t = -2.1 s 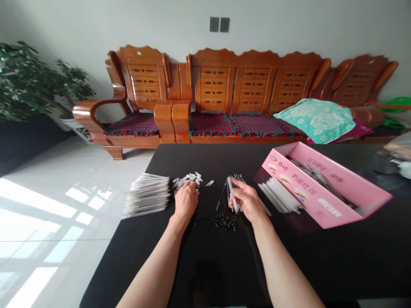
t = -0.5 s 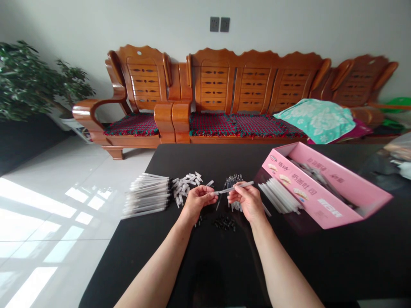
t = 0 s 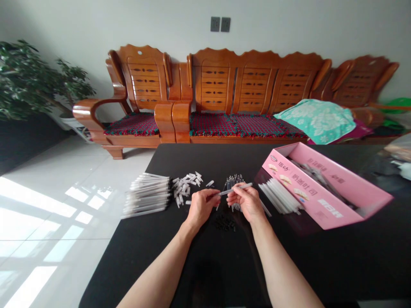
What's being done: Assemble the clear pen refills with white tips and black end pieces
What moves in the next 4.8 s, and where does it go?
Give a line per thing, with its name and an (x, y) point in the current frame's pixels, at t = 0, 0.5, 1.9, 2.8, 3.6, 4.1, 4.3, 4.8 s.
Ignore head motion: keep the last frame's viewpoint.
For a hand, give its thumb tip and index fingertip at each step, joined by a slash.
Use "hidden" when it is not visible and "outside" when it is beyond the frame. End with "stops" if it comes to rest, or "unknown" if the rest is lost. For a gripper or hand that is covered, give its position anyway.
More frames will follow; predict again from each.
translucent white pen barrel: (236, 189) (237, 191) (150, 211) (146, 212) stops
white pen cap: (221, 194) (224, 198) (131, 215) (127, 217) stops
translucent white pen barrel: hidden hidden hidden hidden (251, 190) (256, 181) stops
thin clear pen refill: (220, 199) (220, 199) (220, 199) (220, 199) (219, 194) (218, 190) (223, 195) (229, 195)
left hand: (221, 196)/(222, 194) (225, 200)/(227, 207) (132, 213)/(137, 209) (188, 186)/(190, 181) (212, 201)/(211, 203) (211, 197)/(211, 200) (215, 200)/(215, 203) (217, 202)/(216, 205)
right hand: (234, 187)/(234, 188) (235, 189)/(236, 191) (243, 183)/(238, 182) unknown

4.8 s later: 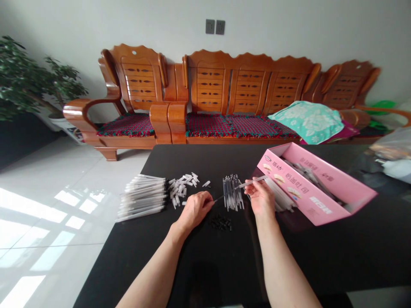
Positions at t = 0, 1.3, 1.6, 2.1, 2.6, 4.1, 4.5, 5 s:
translucent white pen barrel: (253, 181) (238, 188) (239, 187) (240, 187) (240, 186) (235, 188) (231, 189) (231, 188)
small black end piece: hidden hidden hidden hidden (206, 213) (213, 200) stops
left hand: (213, 202)/(213, 205) (205, 188)/(204, 188) (189, 192)/(191, 192) (198, 205)/(200, 205) (206, 213)/(205, 214) (217, 199)/(214, 199) stops
right hand: (253, 181)/(254, 179) (239, 186)/(237, 183) (241, 186)/(237, 182) (242, 184)/(239, 182) (242, 184)/(239, 182) (236, 187)/(236, 185) (232, 189)/(234, 186) (231, 189)/(232, 186)

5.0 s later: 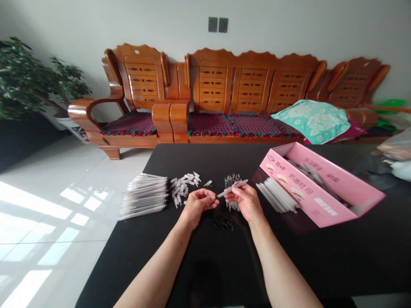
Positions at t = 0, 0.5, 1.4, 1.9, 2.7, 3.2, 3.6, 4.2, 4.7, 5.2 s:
small black end piece: (216, 198) (217, 196) (218, 196) (218, 197) (219, 198) (233, 205) (250, 198) hidden hidden hidden
white pen cap: (187, 202) (187, 202) (187, 202) (187, 202) (187, 202) (187, 202) (190, 201) (212, 197) (217, 197) (218, 196)
left hand: (218, 197)/(215, 197) (220, 196)/(215, 196) (219, 194)/(216, 203) (221, 197)/(216, 199) (222, 197)/(217, 204) (191, 194)/(193, 191) (192, 201)/(194, 201) (215, 197)/(214, 198) (216, 199)/(216, 199) (216, 200)/(218, 199)

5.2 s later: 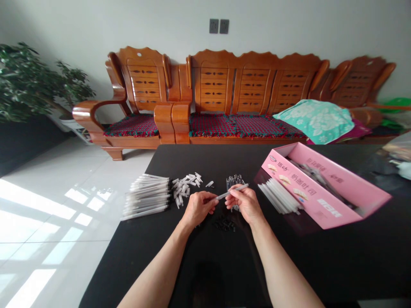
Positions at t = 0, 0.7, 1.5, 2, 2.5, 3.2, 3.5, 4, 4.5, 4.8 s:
translucent white pen barrel: (234, 192) (233, 192) (150, 218) (147, 218) stops
white pen cap: (220, 197) (221, 197) (131, 223) (129, 223) (126, 223) stops
translucent white pen barrel: hidden hidden hidden hidden (253, 196) (237, 195) (242, 195) (246, 193) (248, 184) (254, 183)
bunch of clear pen refills: (235, 193) (235, 193) (235, 193) (235, 193) (235, 193) (225, 193) stops
left hand: (218, 201)/(220, 200) (220, 200)/(223, 199) (135, 225)/(139, 220) (140, 220)/(140, 214) (199, 201)/(202, 200) (220, 203)/(219, 199) (215, 203)/(214, 201) (202, 197)/(202, 200) (205, 193)/(207, 191) (208, 196)/(210, 195)
right hand: (231, 190)/(230, 191) (229, 192)/(229, 193) (245, 182)/(240, 182) unknown

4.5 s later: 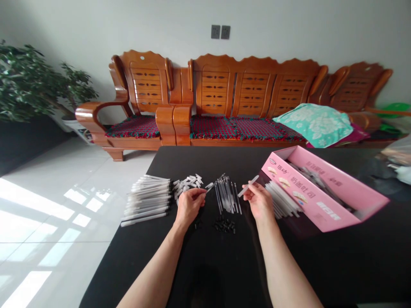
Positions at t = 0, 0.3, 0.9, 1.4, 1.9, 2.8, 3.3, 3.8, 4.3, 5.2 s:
translucent white pen barrel: (248, 187) (254, 185) (251, 185) (251, 185) (233, 193) (239, 189) (239, 190) (239, 189) (236, 190) (234, 191)
thin clear pen refill: (211, 187) (219, 193) (223, 194) (225, 194) (228, 197) hidden hidden hidden hidden hidden
small black end piece: hidden hidden hidden hidden hidden hidden (208, 194) (217, 198) stops
left hand: (205, 195)/(207, 193) (209, 198)/(211, 197) (210, 199)/(213, 199) (210, 199)/(213, 198) (218, 202)/(217, 199) (208, 194)/(213, 188) (207, 196)/(210, 196) (219, 198)/(217, 198) stops
right hand: (249, 185)/(249, 183) (254, 184)/(255, 184) (252, 184)/(254, 185) (251, 185)/(253, 185) (236, 192)/(237, 190) (240, 189)/(243, 188) (240, 190)/(242, 188) (239, 189)/(242, 187) (236, 190)/(239, 188) (235, 191)/(238, 189)

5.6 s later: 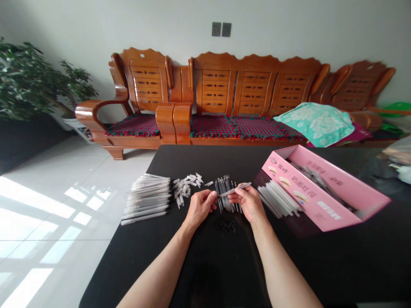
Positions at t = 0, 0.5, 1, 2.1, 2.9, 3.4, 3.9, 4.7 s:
translucent white pen barrel: (235, 190) (235, 190) (234, 191) (234, 191) (245, 188) (238, 190) (234, 193) (235, 194)
small black end piece: (218, 197) (218, 197) (218, 197) (221, 200) (260, 196) hidden hidden hidden
white pen cap: hidden hidden hidden hidden (193, 190) (206, 194) (214, 196) (221, 198)
left hand: (218, 193)/(218, 200) (218, 195)/(218, 201) (217, 194)/(218, 202) (222, 202)/(220, 205) (198, 195)/(197, 193) (209, 192)/(207, 192) (215, 195)/(213, 195) (221, 200)/(222, 203)
right hand: (236, 189)/(239, 187) (236, 190)/(239, 188) (235, 190)/(238, 188) (235, 190)/(237, 188) (243, 190)/(241, 183) (239, 189)/(236, 187) (234, 191)/(230, 191) (235, 191)/(233, 193)

